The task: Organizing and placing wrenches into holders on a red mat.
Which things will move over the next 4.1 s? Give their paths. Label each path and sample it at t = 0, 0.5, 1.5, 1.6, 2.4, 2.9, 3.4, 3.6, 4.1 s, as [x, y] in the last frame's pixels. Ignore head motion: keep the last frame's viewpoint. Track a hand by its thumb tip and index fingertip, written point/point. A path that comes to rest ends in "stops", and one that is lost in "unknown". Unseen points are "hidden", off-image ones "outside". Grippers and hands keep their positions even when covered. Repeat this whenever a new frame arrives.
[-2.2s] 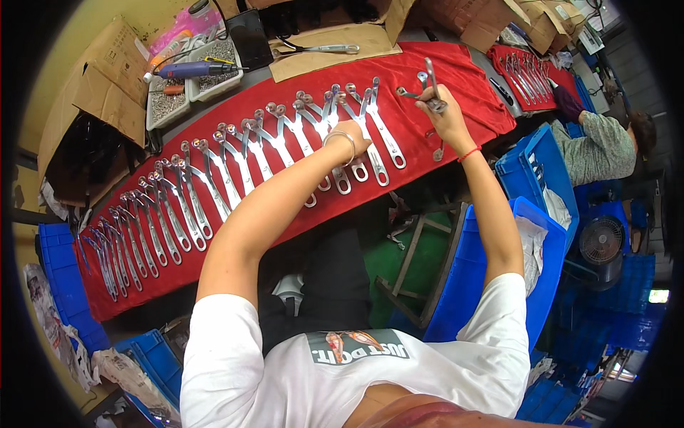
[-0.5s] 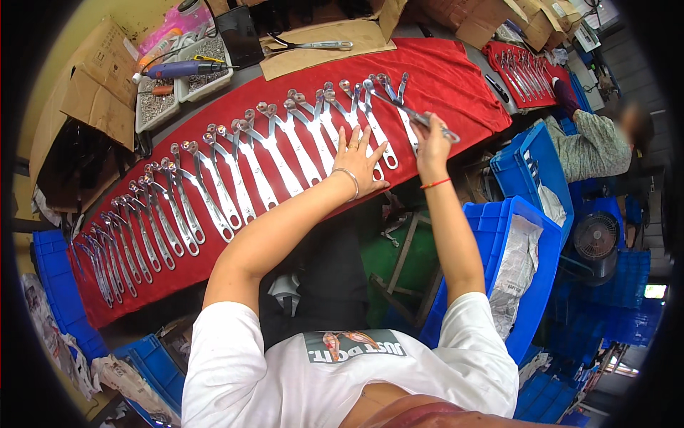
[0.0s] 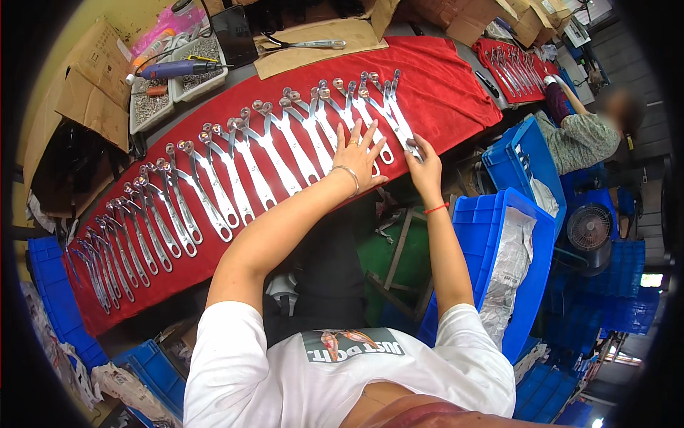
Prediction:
bunch of black handle covers: hidden hidden hidden hidden hidden [113, 149] [121, 136] [123, 133] [121, 139]
left hand: [386, 178]/[385, 137] [390, 183]/[387, 143] [301, 285]/[291, 281] [301, 277]/[290, 273] [273, 307]/[272, 285] [89, 187]/[92, 162] [92, 180]/[92, 165] [97, 159]/[94, 159] [114, 131]/[130, 135]
right hand: [405, 152]/[412, 137] [400, 150]/[398, 136] [412, 120]/[413, 113] [407, 123]/[403, 115] [222, 205]/[204, 188] [116, 175]/[118, 128] [126, 162]/[125, 110] [130, 161]/[126, 112] [116, 156]/[120, 108]

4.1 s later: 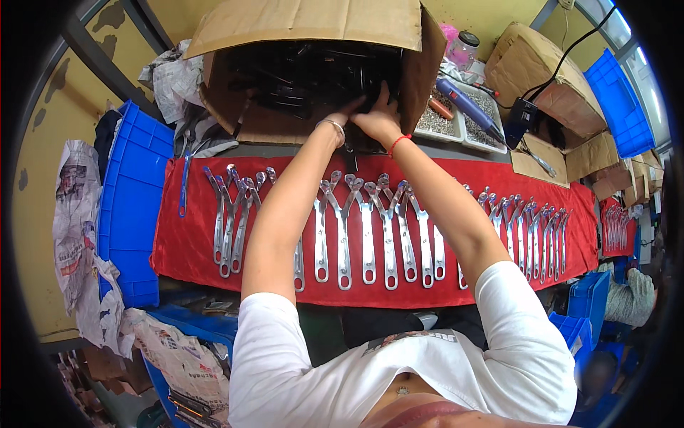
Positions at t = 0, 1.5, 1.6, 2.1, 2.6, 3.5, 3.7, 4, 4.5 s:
bunch of black handle covers: [361, 107] [497, 238] [502, 241] [519, 260] [528, 269] [527, 278] [529, 279] [530, 275] [531, 272]
black handle cover: hidden hidden hidden [541, 271] [563, 255] [561, 255] [561, 253] [571, 255] [571, 255]
left hand: [361, 94]/[360, 108] [491, 244]/[497, 238] [497, 247]/[502, 241] [517, 269]/[525, 259] [529, 274]/[533, 268] [534, 281]/[536, 271] [536, 282]/[537, 272] [539, 280]/[538, 268] [540, 273]/[539, 264]
right hand: [353, 121]/[386, 80] [501, 274]/[515, 256] [506, 276]/[517, 262] [547, 292]/[551, 285] [562, 277]/[565, 271] [563, 278]/[563, 275] [564, 277]/[563, 274] [562, 276]/[566, 270] [548, 287]/[554, 281]

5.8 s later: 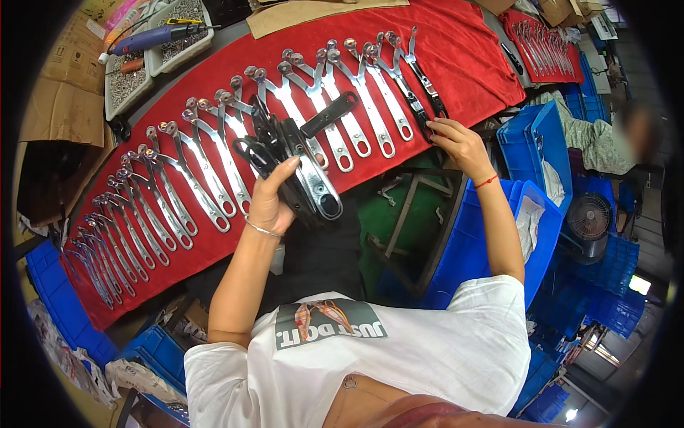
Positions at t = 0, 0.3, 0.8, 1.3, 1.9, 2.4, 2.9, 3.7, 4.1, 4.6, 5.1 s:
bunch of black handle covers: [294, 166] [293, 173] [220, 193] [202, 173] [190, 174] stops
black handle cover: hidden hidden [315, 135] [329, 114] [388, 93] [390, 99] [386, 95] [389, 107] stops
black handle cover: hidden hidden hidden hidden [324, 152] [367, 103] [372, 111] [370, 111] stops
black handle cover: [329, 114] [330, 119] [223, 120] [239, 125] [239, 125] [239, 125] [239, 125] [239, 125] [239, 125] [269, 78] [346, 119]
black handle cover: hidden hidden hidden [216, 163] [216, 163] [216, 163] [216, 163] [216, 163] [228, 166] [220, 141] [332, 125]
left hand: [294, 159]/[304, 149] [299, 171]/[297, 160] [220, 186]/[223, 175] [160, 167]/[166, 175] [314, 140]/[303, 130] [386, 139]/[389, 130] [377, 158]/[380, 153] [382, 162]/[387, 152] [226, 165]/[226, 143] [212, 160]/[207, 137] [344, 119]/[323, 112]
right hand: [441, 142]/[436, 136] [426, 138]/[424, 128] [335, 133]/[326, 118] [339, 119]/[341, 99] [388, 102]/[401, 97] [387, 103]/[396, 90] [384, 105]/[392, 88] [372, 107]/[378, 93] [309, 111]/[303, 99] [260, 114]/[246, 111] [369, 133]/[353, 128]

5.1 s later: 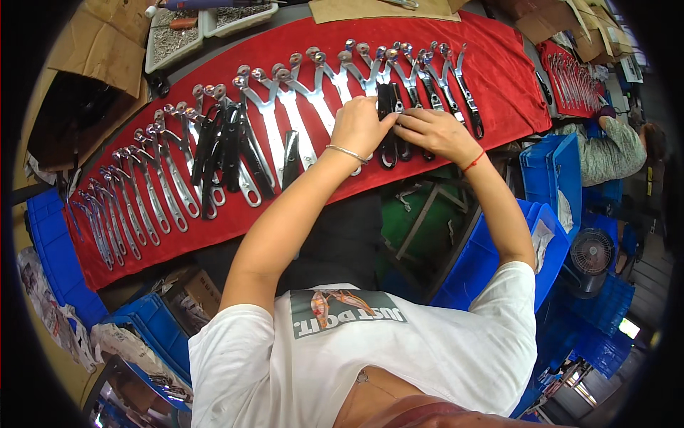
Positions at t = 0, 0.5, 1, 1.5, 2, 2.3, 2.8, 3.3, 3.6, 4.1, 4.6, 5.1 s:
bunch of black handle covers: [224, 144] [224, 144] [224, 144] [224, 144] [224, 144] [224, 144] [241, 132] [244, 129] [242, 143] [222, 144] stops
black handle cover: [291, 160] [291, 160] [291, 160] [291, 160] [291, 160] [291, 160] [291, 160] [291, 160] [291, 160] [298, 168] [392, 112] [365, 117]
black handle cover: hidden hidden hidden hidden hidden hidden hidden hidden [241, 137] [236, 131] [335, 124] [338, 125]
left hand: [395, 117]/[375, 107] [385, 172]/[385, 162] [391, 166]/[390, 161] [393, 166]/[390, 161] [394, 171]/[393, 157] [313, 205]/[311, 186] [239, 160]/[227, 142] [247, 130]/[233, 110] [239, 114]/[225, 104] [251, 150]/[244, 138] [357, 169]/[357, 161] [363, 176]/[356, 169]
right hand: [415, 134]/[402, 127] [410, 162]/[412, 152] [418, 156]/[415, 147] [415, 158]/[413, 152] [409, 148]/[398, 133] [397, 158]/[396, 136] [398, 165]/[398, 144] [402, 166]/[404, 158] [380, 155]/[378, 148] [315, 213]/[313, 207] [401, 130]/[421, 122] [382, 159]/[388, 151]

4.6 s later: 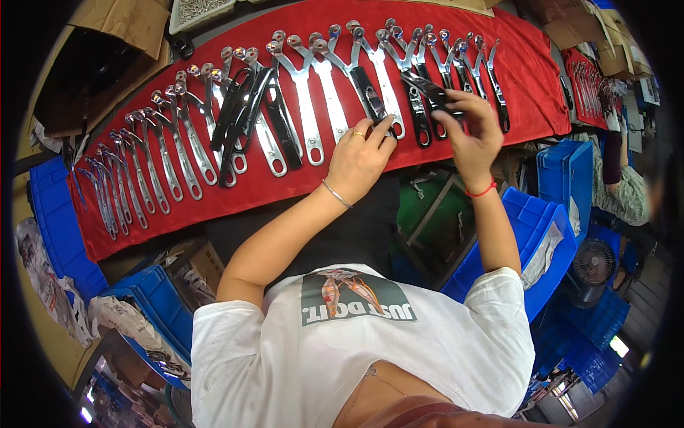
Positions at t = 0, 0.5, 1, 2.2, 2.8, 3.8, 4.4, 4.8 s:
black handle cover: [431, 92] [400, 95] [389, 96] [369, 96] stops
black handle cover: [369, 98] [371, 100] [366, 98] [351, 104] stops
black handle cover: [283, 128] [283, 128] [283, 128] [286, 134] [301, 129] [325, 106] [309, 106] [296, 117]
black handle cover: hidden hidden hidden [210, 156] [190, 134] [305, 112] [300, 111] [288, 105]
left hand: [384, 147]/[385, 139] [388, 155]/[383, 147] [387, 150]/[379, 146] [238, 109]/[225, 107] [236, 119]/[230, 117] [330, 168]/[322, 162] [331, 161]/[327, 159] [334, 162]/[330, 158]
right hand: [435, 112]/[456, 106] [410, 140]/[417, 132] [403, 139]/[405, 132] [272, 97]/[283, 80] [296, 106]/[304, 95] [359, 153]/[353, 144] [351, 140]/[345, 125] [336, 125]/[320, 111]

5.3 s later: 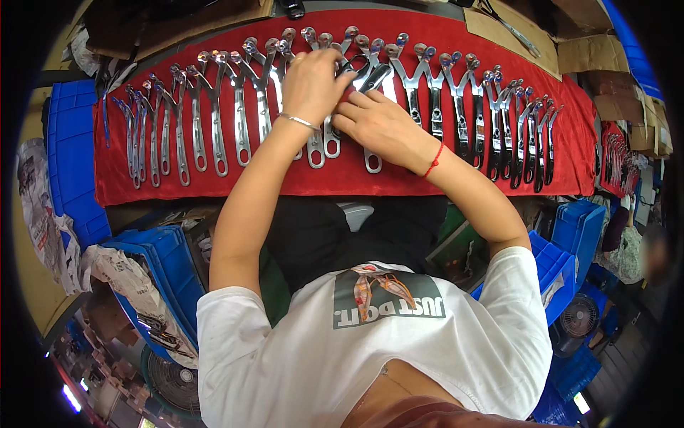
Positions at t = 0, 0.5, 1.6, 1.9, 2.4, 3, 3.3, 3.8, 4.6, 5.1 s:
black handle cover: [370, 81] [424, 109] [388, 110] [386, 111] [387, 112] [389, 114] [390, 104] stops
black handle cover: [344, 68] hidden [362, 136] [360, 130] [359, 126] [362, 125] [356, 114] [300, 137] stops
silver Y-shaped wrench: [371, 155] [371, 155] [361, 118] [358, 113] [363, 103] [362, 90] stops
bunch of black handle covers: hidden hidden hidden hidden hidden hidden hidden outside [190, 21] [184, 56]
left hand: [351, 72]/[338, 58] [345, 48]/[345, 37] [380, 181]/[380, 171] [383, 171]/[382, 166] [359, 176]/[357, 174] [356, 178]/[354, 175] [357, 181]/[357, 167] [209, 10]/outside outside [163, 60]/[165, 48]
right hand: [354, 129]/[339, 118] [428, 135]/[436, 126] [402, 160]/[400, 149] [403, 162]/[401, 154] [392, 166]/[394, 157] [391, 167]/[394, 159] [384, 156]/[371, 136] [347, 126]/[333, 112] [276, 115]/[259, 104] [331, 170]/[316, 157]

